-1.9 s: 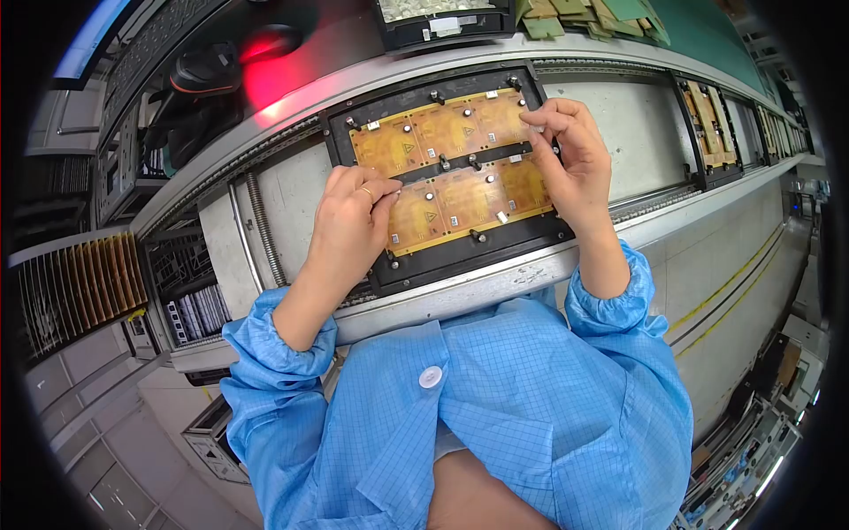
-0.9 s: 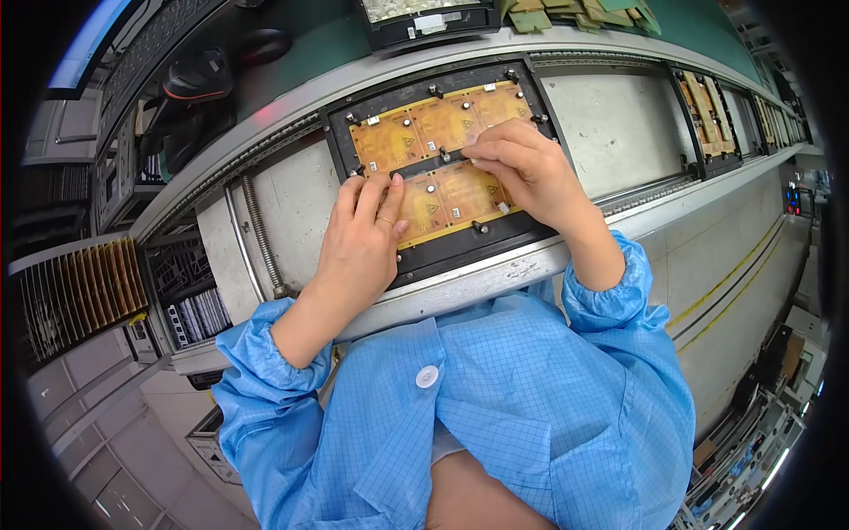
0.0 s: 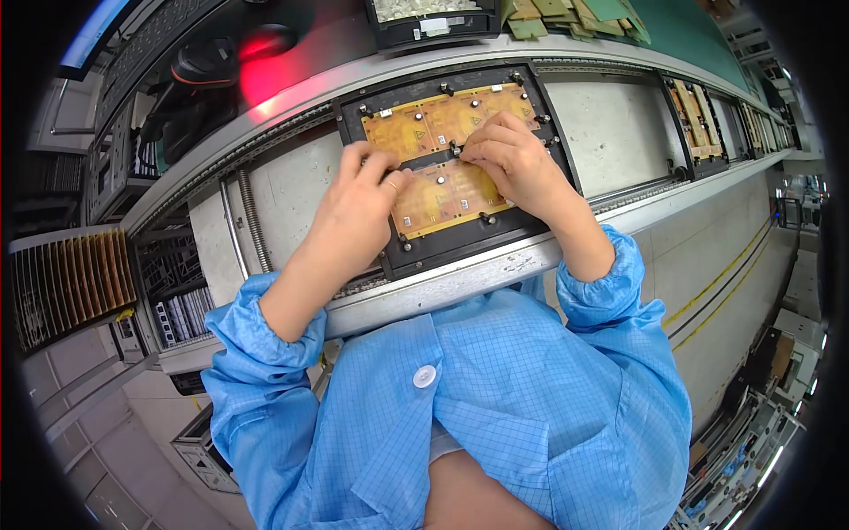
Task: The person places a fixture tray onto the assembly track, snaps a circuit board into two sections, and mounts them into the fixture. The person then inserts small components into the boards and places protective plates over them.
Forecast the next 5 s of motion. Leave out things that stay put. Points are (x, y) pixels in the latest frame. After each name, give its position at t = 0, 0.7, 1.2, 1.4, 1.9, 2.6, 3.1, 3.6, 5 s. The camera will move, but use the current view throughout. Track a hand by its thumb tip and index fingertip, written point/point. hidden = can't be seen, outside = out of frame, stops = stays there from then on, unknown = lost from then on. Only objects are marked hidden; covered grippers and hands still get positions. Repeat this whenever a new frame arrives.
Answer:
left hand: (375, 200)/(405, 171) (322, 191)/(352, 161) (312, 187)/(336, 162) (308, 184)/(332, 163) (303, 188)/(324, 166) (296, 191)/(314, 174) (291, 188)/(309, 174) (288, 195)/(304, 178) (285, 201)/(300, 187)
right hand: (477, 161)/(471, 156) (478, 165)/(466, 161) (513, 206)/(497, 192) (519, 170)/(512, 158) (532, 125)/(531, 121) (516, 141)/(518, 135) (483, 104)/(478, 91) (447, 97)/(441, 86) (462, 100)/(443, 98)

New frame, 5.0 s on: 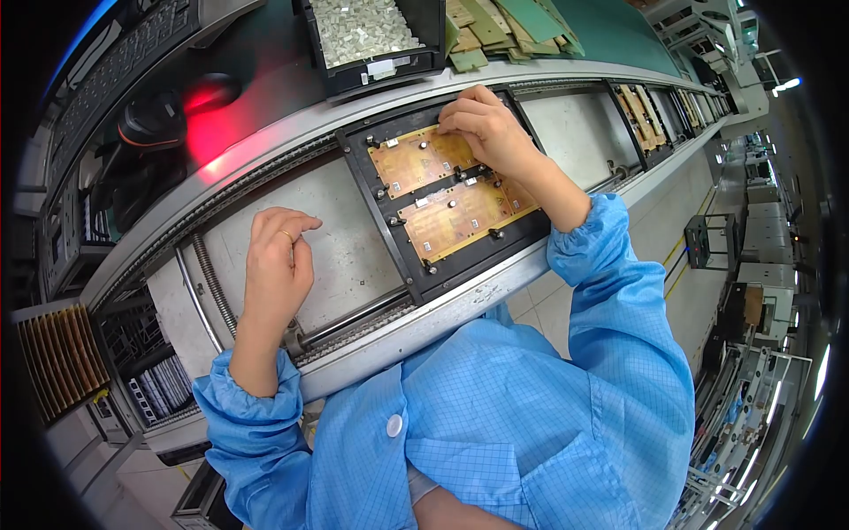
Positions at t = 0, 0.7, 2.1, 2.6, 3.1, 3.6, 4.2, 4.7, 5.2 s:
wide tan protective plate: hidden hidden (504, 11) (504, 11) (504, 11) (507, 10) (422, 180) (430, 176) (433, 173)
wide green protective plate: (531, 17) (531, 17) (511, 1) (530, 0) (549, 5) (549, 19) stops
left hand: (296, 241)/(313, 225) (290, 247)/(308, 232) (275, 247)/(287, 238) (271, 250)/(285, 243) (265, 251)/(278, 243) (261, 255)/(274, 247) (269, 262)/(281, 253) (287, 237)/(296, 221) (381, 147)/(381, 139)
right hand: (461, 129)/(446, 128) (487, 123)/(457, 113) (511, 35)/(539, 26) (518, 33)/(545, 29) (530, 27)/(553, 30) (497, 36)/(524, 28) (430, 245)/(449, 199) (430, 237)/(448, 196) (431, 235)/(451, 196)

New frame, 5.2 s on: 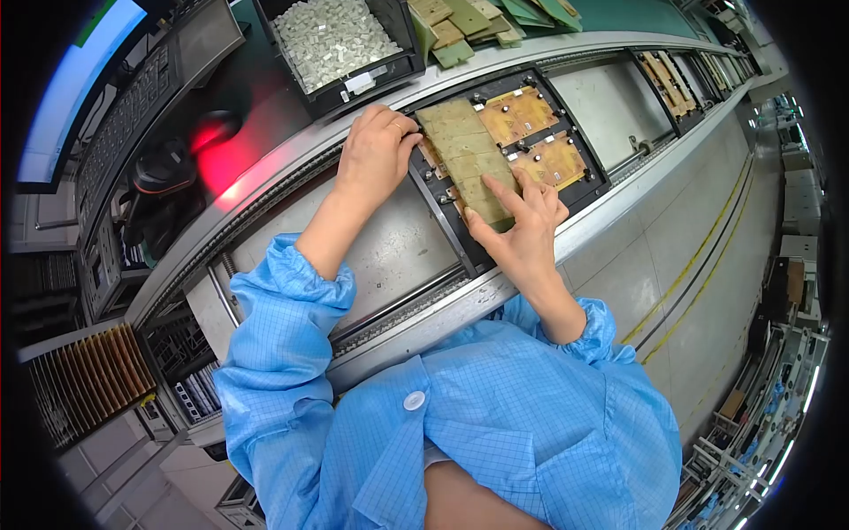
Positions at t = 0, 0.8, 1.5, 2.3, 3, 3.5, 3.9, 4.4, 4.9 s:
wide tan protective plate: (468, 159) (477, 155) (503, 156) stops
narrow olive-green protective plate: hidden hidden (501, 34) (450, 5) (544, 112) (558, 119) stops
left hand: (414, 139)/(413, 132) (410, 128)/(426, 120) (383, 148)/(399, 124) (289, 357)/(283, 347) (295, 348)/(294, 340) (293, 348)/(291, 341) (298, 354)/(284, 352) (332, 486)/(307, 510) outside
right hand: (473, 219)/(489, 179) (484, 213)/(491, 175) (519, 179)/(486, 151) (452, 35)/(466, 20) (556, 152)/(559, 131) (463, 254)/(451, 231) (409, 296)/(382, 283) (398, 326)/(380, 307) (362, 355)/(340, 352)

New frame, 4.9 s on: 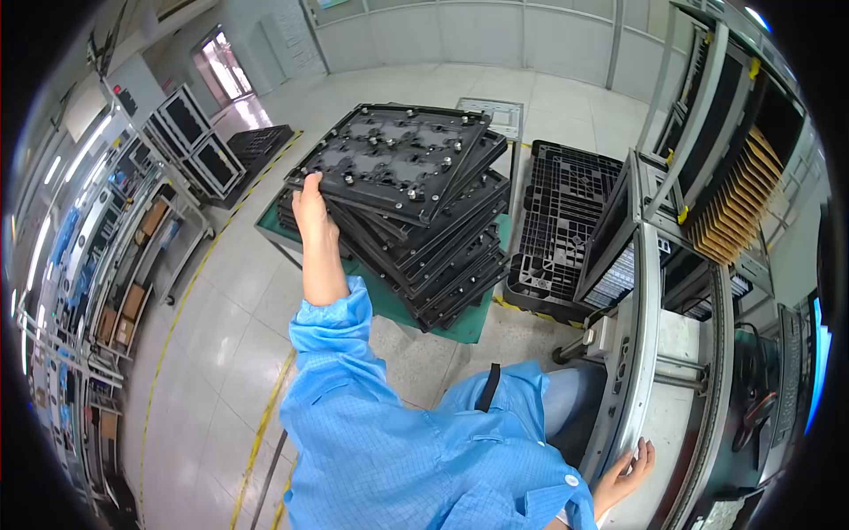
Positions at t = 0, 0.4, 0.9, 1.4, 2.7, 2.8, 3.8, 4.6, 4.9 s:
black fixture tray: (390, 156) (440, 133) (720, 371) (708, 487) (647, 463) stops
left hand: (318, 172)/(317, 169) (389, 145)/(334, 111) (755, 348)/(781, 307) unknown
right hand: (632, 454)/(642, 442) (623, 462)/(639, 448) (664, 512)/(693, 504) outside (666, 526)/(653, 527) outside outside (662, 528)/outside (663, 526)/outside

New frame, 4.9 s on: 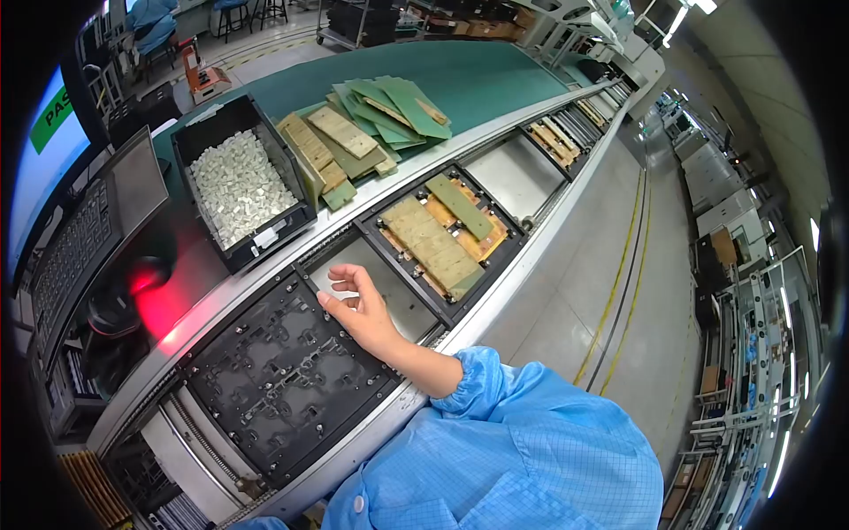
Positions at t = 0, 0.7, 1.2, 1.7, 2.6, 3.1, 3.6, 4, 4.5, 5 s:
amber circuit board section: hidden hidden hidden hidden (100, 479) (241, 394) (230, 361) (221, 297) (183, 262) (226, 290)
amber circuit board section: hidden hidden hidden hidden (126, 474) (276, 359) (301, 372) (257, 345) (205, 311) (249, 362)

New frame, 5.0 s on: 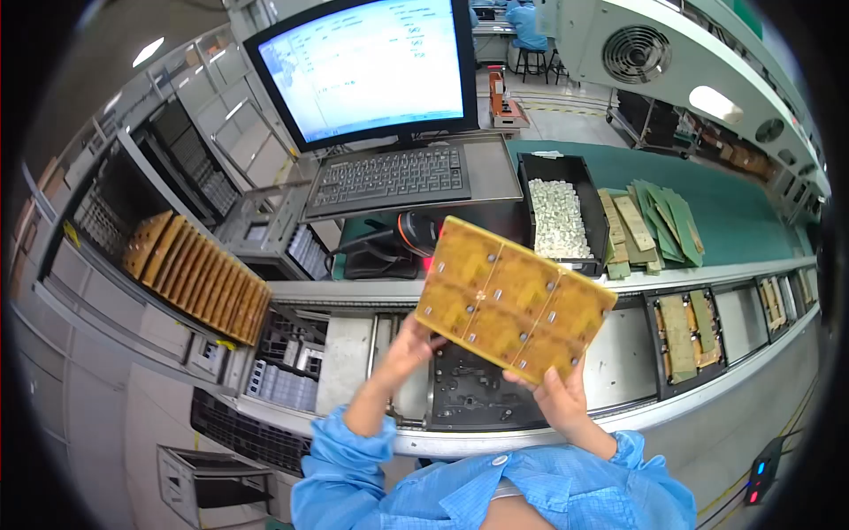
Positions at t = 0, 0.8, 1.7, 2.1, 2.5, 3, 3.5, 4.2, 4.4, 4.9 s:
amber circuit board section: (525, 276) (572, 381) (580, 345) (603, 329) (627, 328) (589, 350) (475, 329) (470, 340) stops
amber circuit board section: (503, 331) (485, 376) (505, 336) (536, 314) (527, 298) (430, 305) (339, 375) (342, 375) (367, 367) (472, 357)
left hand: (425, 343)/(430, 307) (514, 400)/(482, 356) (529, 359)/(504, 337) (552, 340)/(536, 323) (538, 315)/(527, 293) (431, 308)/(425, 293) (318, 382)/(319, 360) (325, 382)/(325, 361) (350, 380)/(350, 355) (380, 373)/(338, 338)
right hand: (547, 370)/(563, 323) (534, 408)/(542, 375) (541, 361)/(565, 330) (558, 345)/(580, 324) (613, 326)/(619, 315) (590, 344)/(586, 336) (477, 313)/(471, 304) (484, 328)/(473, 309) (466, 367)/(457, 339) (521, 352)/(512, 345)

